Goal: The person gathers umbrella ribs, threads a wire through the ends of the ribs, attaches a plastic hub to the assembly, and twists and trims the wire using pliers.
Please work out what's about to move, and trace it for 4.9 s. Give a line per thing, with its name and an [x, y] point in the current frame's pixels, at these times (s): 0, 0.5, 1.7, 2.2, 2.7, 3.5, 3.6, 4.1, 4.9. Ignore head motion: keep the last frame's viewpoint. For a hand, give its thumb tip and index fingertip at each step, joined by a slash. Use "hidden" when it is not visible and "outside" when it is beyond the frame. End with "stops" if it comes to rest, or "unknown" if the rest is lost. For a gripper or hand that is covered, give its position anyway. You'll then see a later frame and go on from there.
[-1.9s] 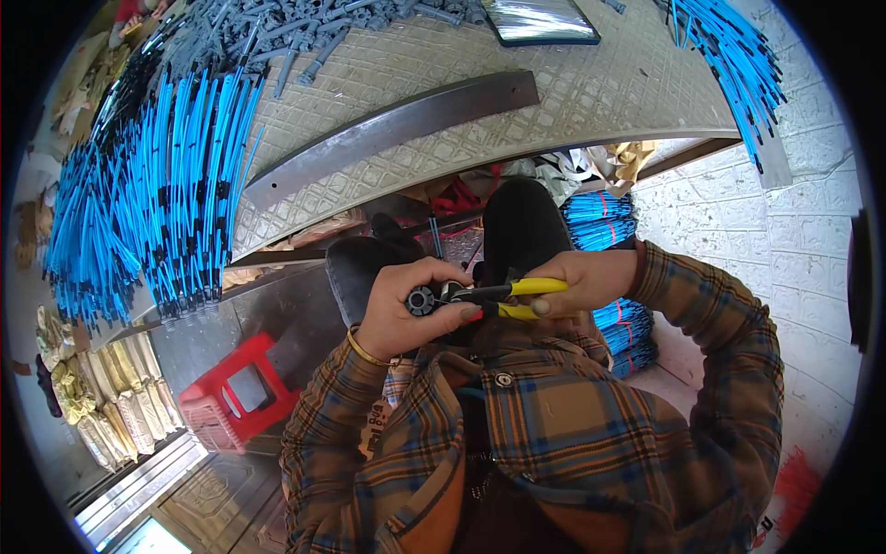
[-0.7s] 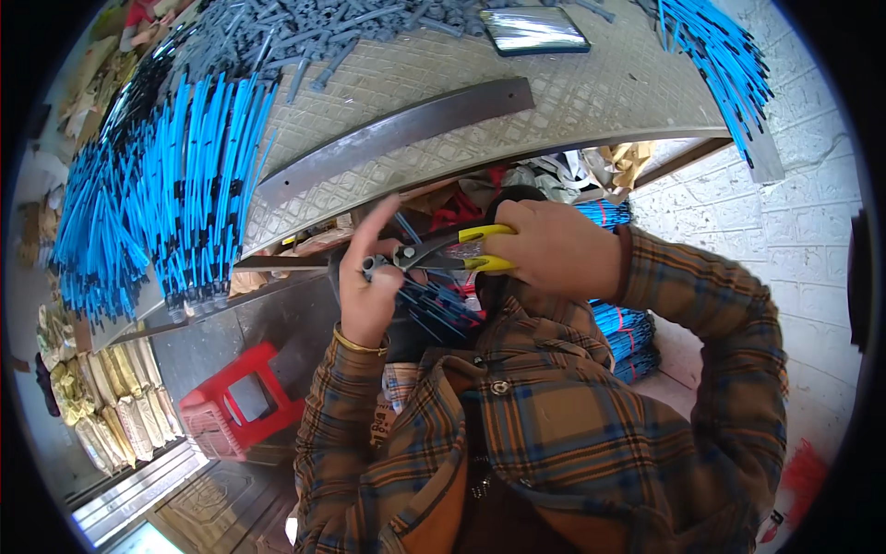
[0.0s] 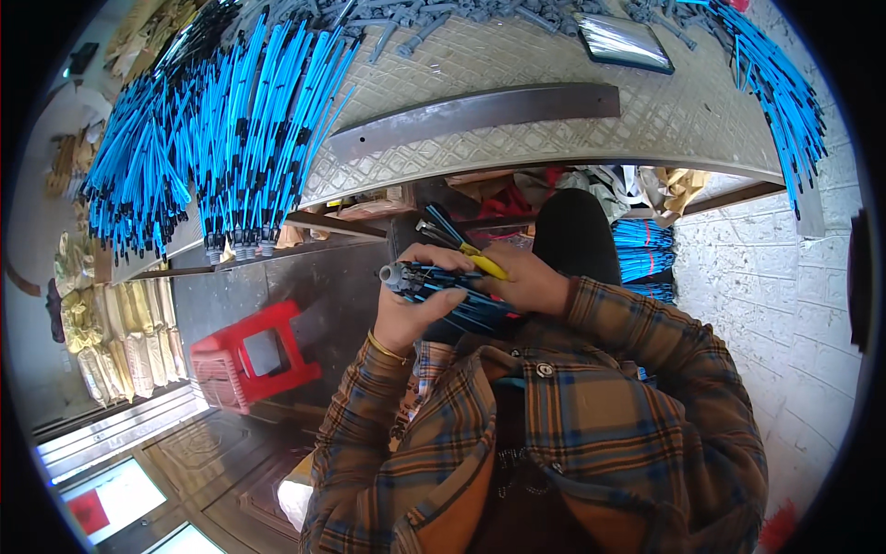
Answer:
yellow-handled pliers: [471, 255] [521, 270] [498, 275] [542, 296] [518, 259] [532, 298] [534, 296] [517, 305] [518, 283]
bundle of blue umbrella ribs: [443, 291] [454, 279] [440, 266] [464, 268] [440, 260] [460, 261] [459, 261] [451, 260] [435, 263]
left hand: [458, 294]/[445, 253] [472, 282]/[464, 256] [467, 283]/[457, 249] [497, 303]/[491, 263] [478, 291]/[468, 244] [483, 304]/[491, 249] [480, 304]/[488, 250] [465, 305]/[479, 240] [454, 304]/[467, 244]
right hand: [478, 286]/[477, 265] [557, 303]/[531, 279] [515, 299]/[509, 285] [601, 332]/[549, 338] [572, 315]/[542, 254] [582, 321]/[540, 341] [581, 324]/[540, 334] [553, 320]/[541, 347] [564, 310]/[542, 304]

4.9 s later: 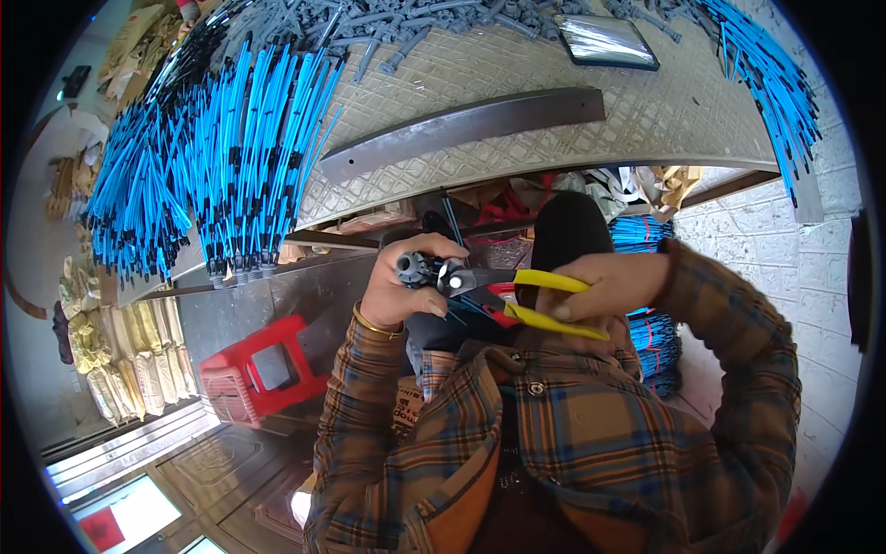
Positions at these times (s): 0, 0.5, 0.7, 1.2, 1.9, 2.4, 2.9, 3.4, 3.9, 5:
yellow-handled pliers: [512, 294] [534, 299] [539, 294] [536, 285] [537, 297] [538, 265] [509, 279] [516, 269] [731, 143] [715, 122]
bundle of blue umbrella ribs: [429, 278] [453, 285] [455, 286] [454, 284] [461, 291] [466, 281] [453, 288] [454, 281] [395, 287] [458, 347]
left hand: [448, 318]/[460, 258] [479, 320]/[494, 270] [485, 321]/[494, 274] [484, 312]/[495, 277] [490, 315]/[486, 290] [491, 279]/[486, 253] [452, 292]/[455, 251] [467, 275]/[464, 228] [283, 269]/[344, 203] [382, 287]/[401, 281]
right hand: [559, 318]/[537, 313] [575, 303]/[562, 318] [580, 303]/[573, 313] [577, 309]/[557, 304] [565, 322]/[553, 314] [563, 304]/[569, 277] [542, 316]/[546, 288] [551, 303]/[562, 273] [734, 176]/[738, 164] [507, 375]/[461, 343]

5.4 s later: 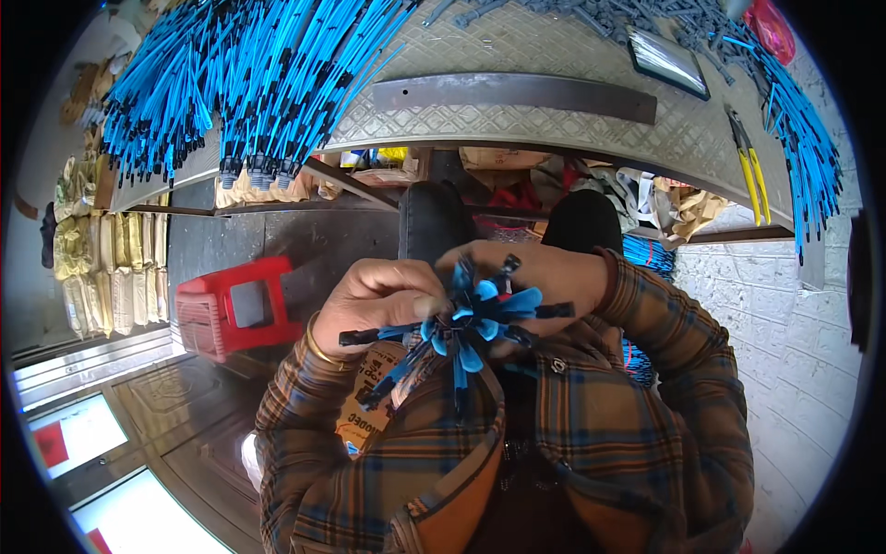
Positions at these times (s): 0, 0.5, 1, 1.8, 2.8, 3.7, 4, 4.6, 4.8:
bundle of blue umbrella ribs: [457, 321] [449, 304] [448, 304] [444, 293] [451, 317] [463, 336] [462, 326] stops
left hand: [429, 307]/[442, 308] [418, 283]/[434, 283] [418, 288]/[428, 285] [421, 253]/[426, 263] [425, 313]/[414, 306] [419, 289]/[426, 281] [428, 280]/[431, 266] [449, 317]/[452, 294] [446, 318]/[448, 298]
right hand: [503, 342]/[464, 298] [495, 315]/[467, 269] [462, 318]/[464, 278] [437, 292]/[429, 273] [453, 308]/[446, 289] [493, 327]/[483, 306] [507, 334]/[495, 316] [484, 331]/[475, 305] [483, 322]/[473, 303]

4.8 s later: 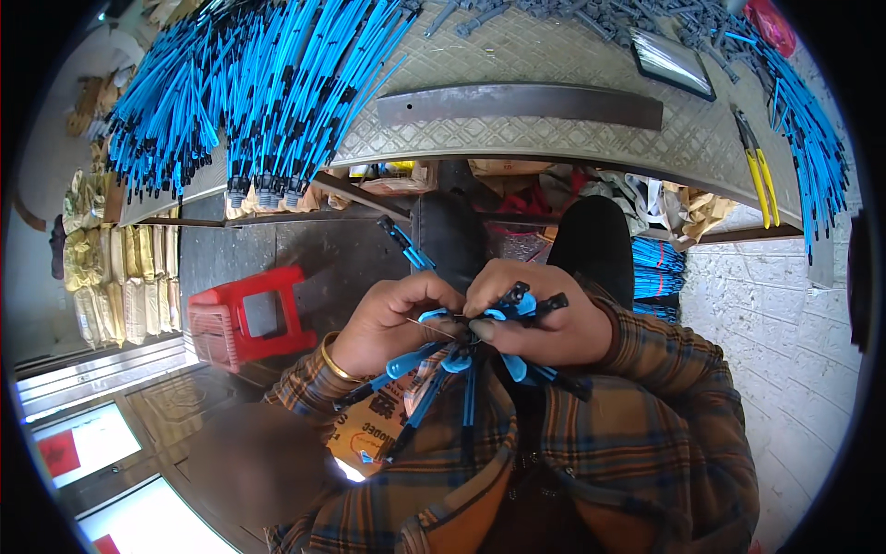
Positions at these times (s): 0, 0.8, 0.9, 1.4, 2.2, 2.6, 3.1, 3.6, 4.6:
bundle of blue umbrella ribs: [464, 338] [463, 336] [463, 335] [458, 323] [457, 316] [473, 326] [468, 328] [494, 303] [495, 323]
gray plastic hub: [479, 19] [479, 19] [479, 19] [479, 19] [479, 19] [479, 19] [479, 19] [479, 19] [479, 257]
left hand: [455, 331]/[456, 312] [448, 324]/[447, 309] [444, 322]/[444, 306] [436, 301]/[446, 307] [431, 283]/[447, 290] [468, 297]/[471, 310] [442, 322]/[454, 319] [464, 100]/[472, 91] [478, 276]/[500, 250]
right hand: [490, 336]/[480, 317] [489, 342]/[479, 324] [485, 344]/[478, 321] [478, 335]/[470, 288] [501, 347]/[452, 276] [483, 357]/[464, 338] [471, 349]/[469, 330] [504, 320]/[483, 299] [514, 337]/[505, 323]

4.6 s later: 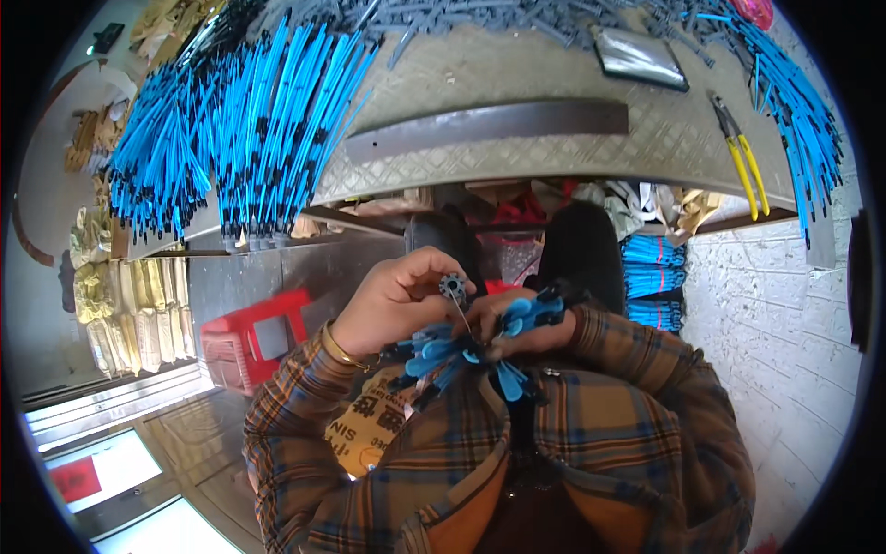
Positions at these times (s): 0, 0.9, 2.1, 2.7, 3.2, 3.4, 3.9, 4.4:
bundle of blue umbrella ribs: [473, 346] [457, 355] [463, 356] [475, 367] [478, 359] [480, 358] [473, 385] [460, 258]
gray plastic hub: [451, 287] [456, 342] [461, 345] [469, 357] [473, 350] [474, 349] [479, 387] [460, 261]
left hand: [451, 305]/[470, 279] [443, 345]/[456, 329] [446, 373]/[457, 329] [468, 373]/[467, 342] [469, 366]/[471, 335] [471, 370]/[472, 335] [456, 381]/[468, 334] [360, 341]/[304, 274]
right hand: [491, 358]/[483, 345] [468, 368]/[461, 347] [472, 365]/[471, 337] [488, 366]/[467, 341] [494, 337]/[475, 334] [493, 343]/[475, 337] [491, 370]/[462, 353] [470, 287]/[462, 268]

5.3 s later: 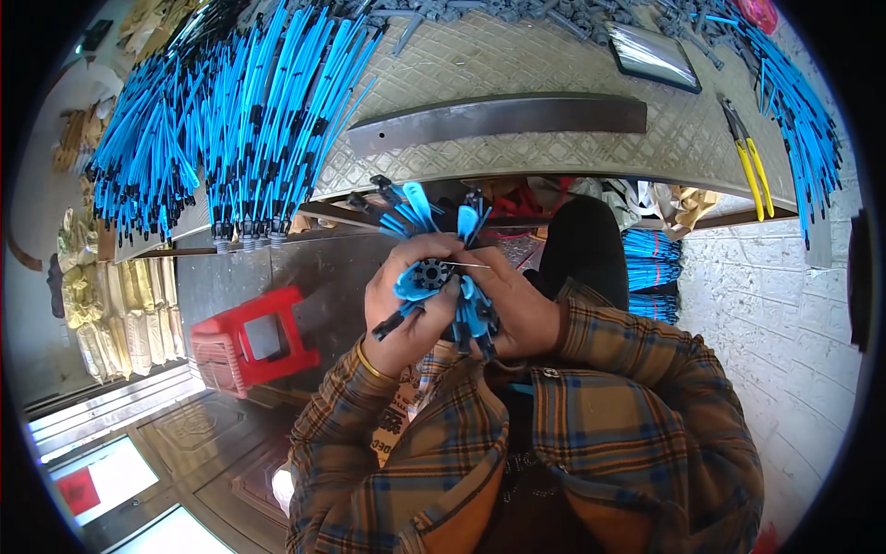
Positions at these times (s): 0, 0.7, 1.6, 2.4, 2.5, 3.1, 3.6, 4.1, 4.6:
yellow-handled pliers: [745, 152] [745, 152] [745, 144] [556, 252] [556, 253] [566, 262] [569, 297] [561, 295] [540, 318]
bundle of blue umbrella ribs: [436, 274] [447, 274] [480, 264] [478, 276] [476, 276] [500, 321] [496, 307] [482, 297] [459, 290]
gray plastic hub: [431, 274] [446, 276] [478, 270] [477, 280] [475, 280] [502, 324] [487, 305] [475, 296] [450, 289]
left hand: [459, 282]/[441, 250] [475, 280]/[462, 259] [500, 279]/[499, 264] [496, 294]/[489, 269] [495, 293]/[487, 269] [514, 337]/[517, 322] [495, 315]/[503, 294] [482, 314]/[491, 286] [484, 332]/[479, 281]
right hand: [463, 342]/[457, 251] [508, 291]/[503, 272] [747, 160]/[760, 157] [608, 249]/[589, 227] [606, 250]/[587, 229] [583, 219]/[572, 211] [611, 322]/[593, 304] [590, 324]/[573, 302] [577, 346]/[534, 332]

